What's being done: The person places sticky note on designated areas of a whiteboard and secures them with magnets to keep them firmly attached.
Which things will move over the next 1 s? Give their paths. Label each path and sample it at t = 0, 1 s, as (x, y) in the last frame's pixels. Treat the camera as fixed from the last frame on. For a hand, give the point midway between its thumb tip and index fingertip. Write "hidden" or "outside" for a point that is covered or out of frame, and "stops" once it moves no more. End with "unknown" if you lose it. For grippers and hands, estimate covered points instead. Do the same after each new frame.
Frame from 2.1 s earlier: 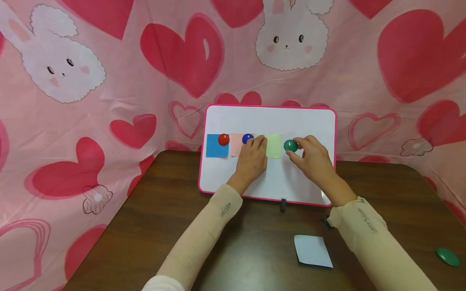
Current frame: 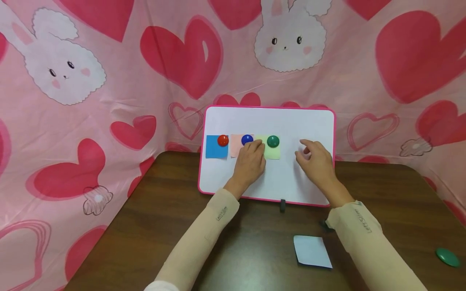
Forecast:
left hand: (265, 150) (289, 192)
right hand: (300, 147) (381, 200)

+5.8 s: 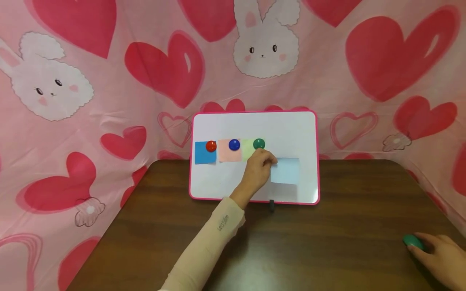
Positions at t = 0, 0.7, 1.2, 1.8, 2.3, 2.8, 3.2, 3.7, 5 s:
light blue sticky note: (285, 171) (281, 158) (280, 151) stops
round green magnet: hidden (413, 242) (414, 241) (413, 241) (413, 242) (413, 242) (414, 241) (414, 242) (378, 202)
left hand: (274, 163) (272, 149) (275, 145) (275, 144) (275, 146) (276, 147) (278, 149) stops

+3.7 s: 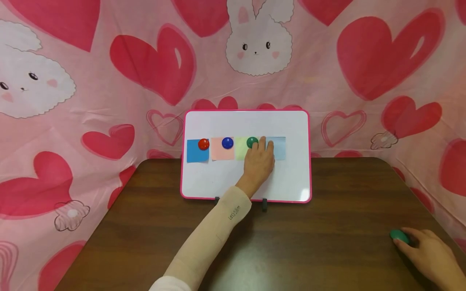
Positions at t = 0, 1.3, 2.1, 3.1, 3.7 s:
round green magnet: (400, 237) (368, 200) (329, 175) (295, 149) (284, 141)
right hand: (404, 238) (369, 202) (331, 177) (296, 150) (285, 141)

